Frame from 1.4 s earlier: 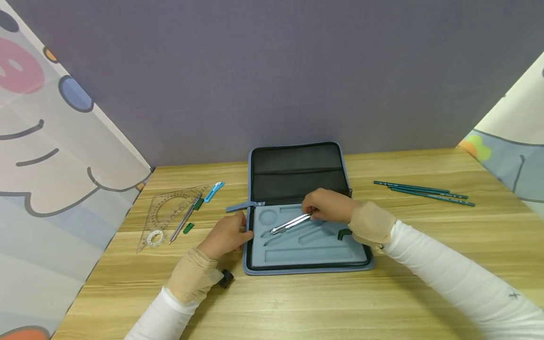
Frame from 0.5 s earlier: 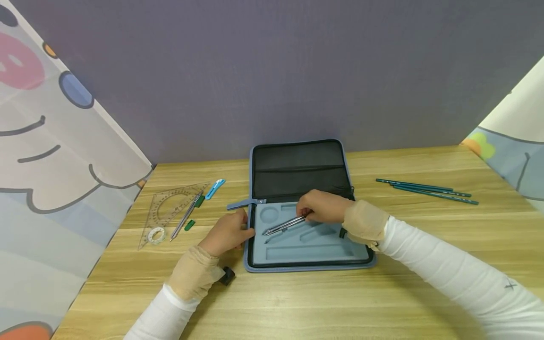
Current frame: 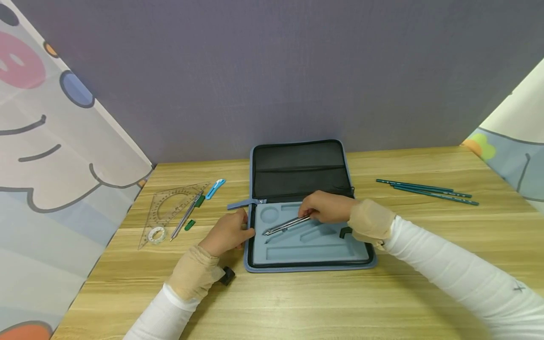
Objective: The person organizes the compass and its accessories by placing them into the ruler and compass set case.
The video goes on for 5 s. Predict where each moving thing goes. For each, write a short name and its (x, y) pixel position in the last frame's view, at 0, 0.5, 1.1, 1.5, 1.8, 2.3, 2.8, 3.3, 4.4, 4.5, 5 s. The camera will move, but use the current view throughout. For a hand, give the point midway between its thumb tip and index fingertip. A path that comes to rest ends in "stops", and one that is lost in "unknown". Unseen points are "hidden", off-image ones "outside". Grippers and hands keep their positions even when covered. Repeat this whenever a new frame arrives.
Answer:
right hand: (304, 221) (305, 221) (308, 222) (309, 222) (309, 221) (313, 219) (340, 209) (376, 200) (435, 198) (437, 198) (441, 199)

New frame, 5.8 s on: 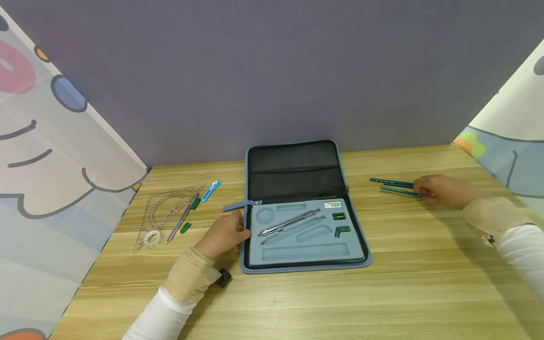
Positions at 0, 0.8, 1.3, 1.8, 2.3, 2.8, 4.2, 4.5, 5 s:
dark green pencil: (422, 195) (386, 206) (370, 214) (346, 226) (325, 238) (305, 249) (305, 255) stops
right hand: (429, 200) (389, 211) (373, 218) (350, 232) (332, 242) (312, 252) (309, 263) (307, 263) (312, 250)

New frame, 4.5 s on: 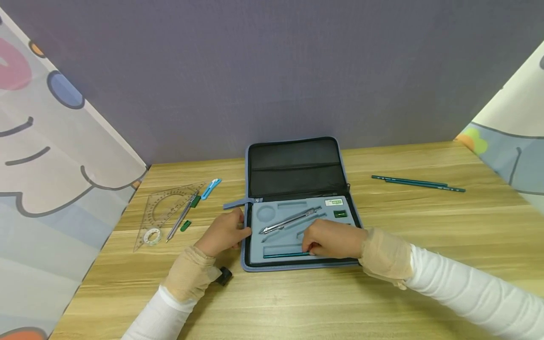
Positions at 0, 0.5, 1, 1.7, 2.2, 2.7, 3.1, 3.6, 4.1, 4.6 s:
dark green pencil: (425, 186) (425, 186) (425, 186) (425, 186) (428, 185) (428, 187) (428, 188) (427, 192) (408, 198) (379, 211)
right hand: (309, 261) (314, 249) (353, 213) (422, 187) (432, 189) (435, 191) (434, 192) (432, 196) (411, 203) (384, 215)

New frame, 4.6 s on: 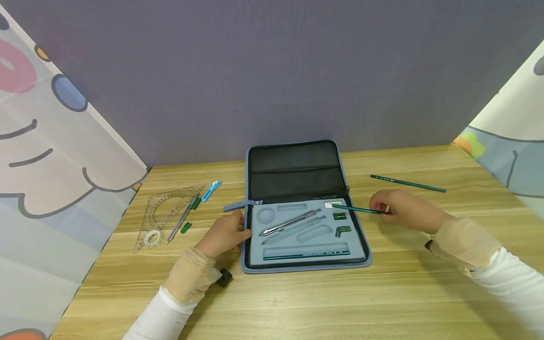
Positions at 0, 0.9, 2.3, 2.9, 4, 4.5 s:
dark green pencil: (377, 212) (337, 238) (306, 252) stops
right hand: (382, 217) (341, 244) (315, 257) (308, 258) (353, 230) (388, 204)

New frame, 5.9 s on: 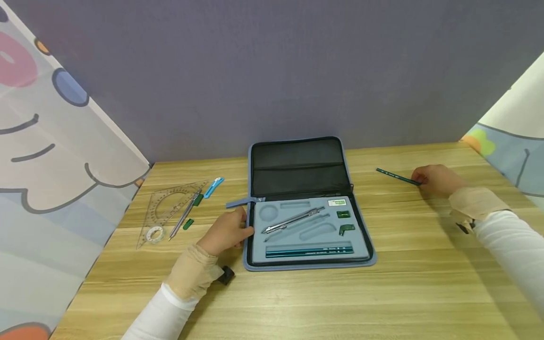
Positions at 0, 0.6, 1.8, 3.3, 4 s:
dark green pencil: (413, 181) (409, 184) (387, 196) (333, 225) (317, 241)
right hand: (424, 187) (418, 190) (394, 200) (339, 230) (323, 246)

